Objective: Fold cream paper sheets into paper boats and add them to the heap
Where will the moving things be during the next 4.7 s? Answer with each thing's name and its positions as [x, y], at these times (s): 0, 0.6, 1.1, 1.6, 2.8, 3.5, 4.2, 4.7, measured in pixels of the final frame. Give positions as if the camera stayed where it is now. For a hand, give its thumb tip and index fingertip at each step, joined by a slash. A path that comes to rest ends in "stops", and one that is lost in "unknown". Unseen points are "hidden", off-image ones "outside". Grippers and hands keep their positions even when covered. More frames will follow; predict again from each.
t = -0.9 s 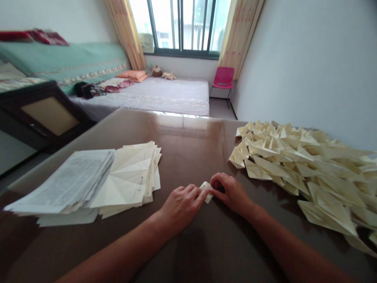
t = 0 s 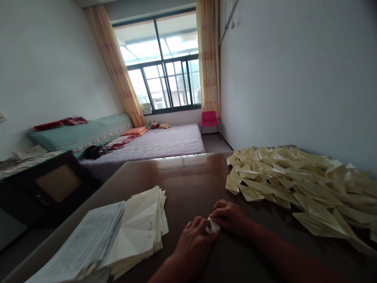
small cream paper boat: [213, 226] [214, 226] [214, 225] [214, 226] [216, 229] [211, 228] [212, 220] [207, 219]
left hand: [213, 244]/[220, 236] [212, 243]/[218, 239] [211, 243]/[219, 239] [214, 246]/[219, 236] [214, 248]/[221, 240] [218, 250]/[220, 239] [212, 235]/[218, 229] [209, 222]/[208, 223]
right hand: [213, 221]/[210, 220] [213, 222]/[211, 219] [213, 221]/[212, 220] [212, 219]/[214, 220] [215, 220]/[215, 221] [212, 220]/[212, 219] [211, 223]/[207, 214] [209, 219]/[209, 211]

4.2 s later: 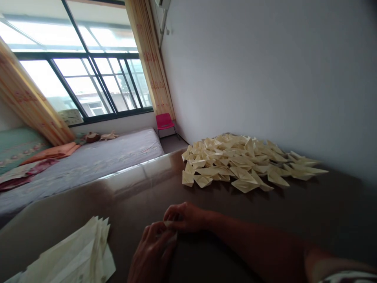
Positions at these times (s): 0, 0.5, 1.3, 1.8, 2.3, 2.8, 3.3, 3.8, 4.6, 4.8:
small cream paper boat: [170, 226] [163, 228] [167, 224] [167, 226] [169, 235] [166, 231] [167, 227] [159, 216] [164, 222] [162, 219]
left hand: [172, 243]/[177, 233] [166, 231]/[166, 232] [163, 229]/[161, 243] [163, 227]/[160, 244] [165, 231]/[167, 227] [163, 226]/[165, 225] [159, 224]/[162, 224] [140, 220]/[142, 222] [144, 224]/[147, 224] [141, 224]/[144, 223]
right hand: [169, 230]/[164, 223] [165, 227]/[164, 218] [170, 233]/[174, 231] [169, 234]/[174, 232] [167, 230]/[173, 232] [165, 226]/[165, 231] [166, 220]/[167, 225] [171, 208]/[176, 209] [171, 236]/[169, 218] [169, 225]/[175, 216]

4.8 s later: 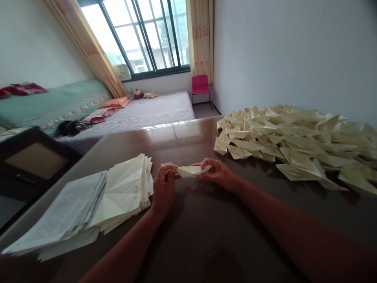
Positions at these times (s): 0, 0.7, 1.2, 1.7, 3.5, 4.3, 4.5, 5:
creased cream paper sheet: [120, 189] [120, 189] [120, 189] [120, 189] [120, 189] [125, 175] [179, 172] [193, 170]
left hand: [174, 169]/[176, 169] [192, 176]/[190, 173] [194, 179]/[194, 181] [191, 175]/[190, 178] [199, 220]/[204, 215] [127, 190]/[136, 183] [181, 191]/[187, 182] [184, 188]/[188, 178]
right hand: [199, 178]/[205, 173] [198, 174]/[201, 169] [194, 183]/[197, 186] [191, 178]/[195, 183] [290, 155]/[279, 144] [207, 190]/[197, 188] [202, 183]/[186, 171] [206, 174]/[208, 181]

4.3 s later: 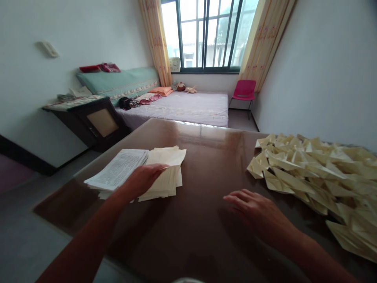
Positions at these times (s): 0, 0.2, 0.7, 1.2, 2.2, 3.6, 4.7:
creased cream paper sheet: [165, 160] [210, 176] [221, 178] [219, 175] [219, 174] [220, 176] [223, 182]
left hand: [166, 173]/[172, 171] [209, 195]/[215, 190] [210, 192]/[215, 185] [207, 179]/[206, 163] [217, 196]/[224, 189] [208, 185]/[211, 183] [211, 193]/[214, 194]
right hand: [235, 207]/[225, 199] [229, 197]/[218, 179] [234, 189]/[234, 196] [233, 178]/[236, 183] [235, 177]/[232, 172] [235, 185]/[229, 181] [231, 183]/[236, 190]

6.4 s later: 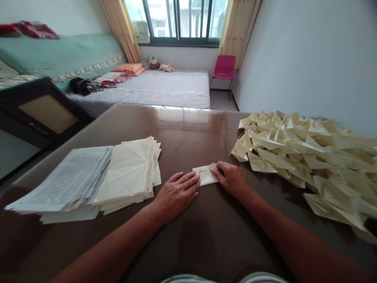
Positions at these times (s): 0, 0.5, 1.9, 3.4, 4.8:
left hand: [197, 193]/[203, 184] [198, 192]/[204, 183] [199, 186]/[201, 166] [194, 189]/[201, 187] [197, 193]/[206, 184]
right hand: [213, 170]/[219, 174] [208, 186]/[202, 172] [217, 175]/[217, 158] [213, 185]/[214, 191] [212, 178]/[218, 182]

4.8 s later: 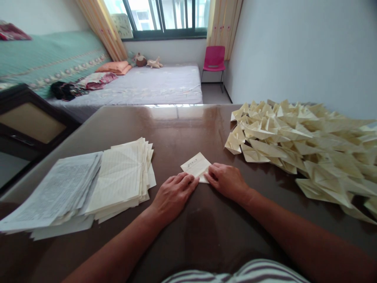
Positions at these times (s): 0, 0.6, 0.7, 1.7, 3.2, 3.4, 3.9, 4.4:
left hand: [192, 191]/[201, 181] [193, 191]/[201, 181] [193, 190]/[201, 181] [191, 191]/[197, 187] [197, 187]/[201, 178] [203, 210]/[203, 181] [200, 211]/[205, 183] [194, 191]/[200, 182]
right hand: [206, 174]/[213, 178] [213, 189]/[206, 184] [219, 191]/[215, 190] [209, 168]/[203, 169] [202, 182]/[201, 178] [203, 183]/[202, 178] [213, 191]/[205, 191] [207, 194]/[209, 187]

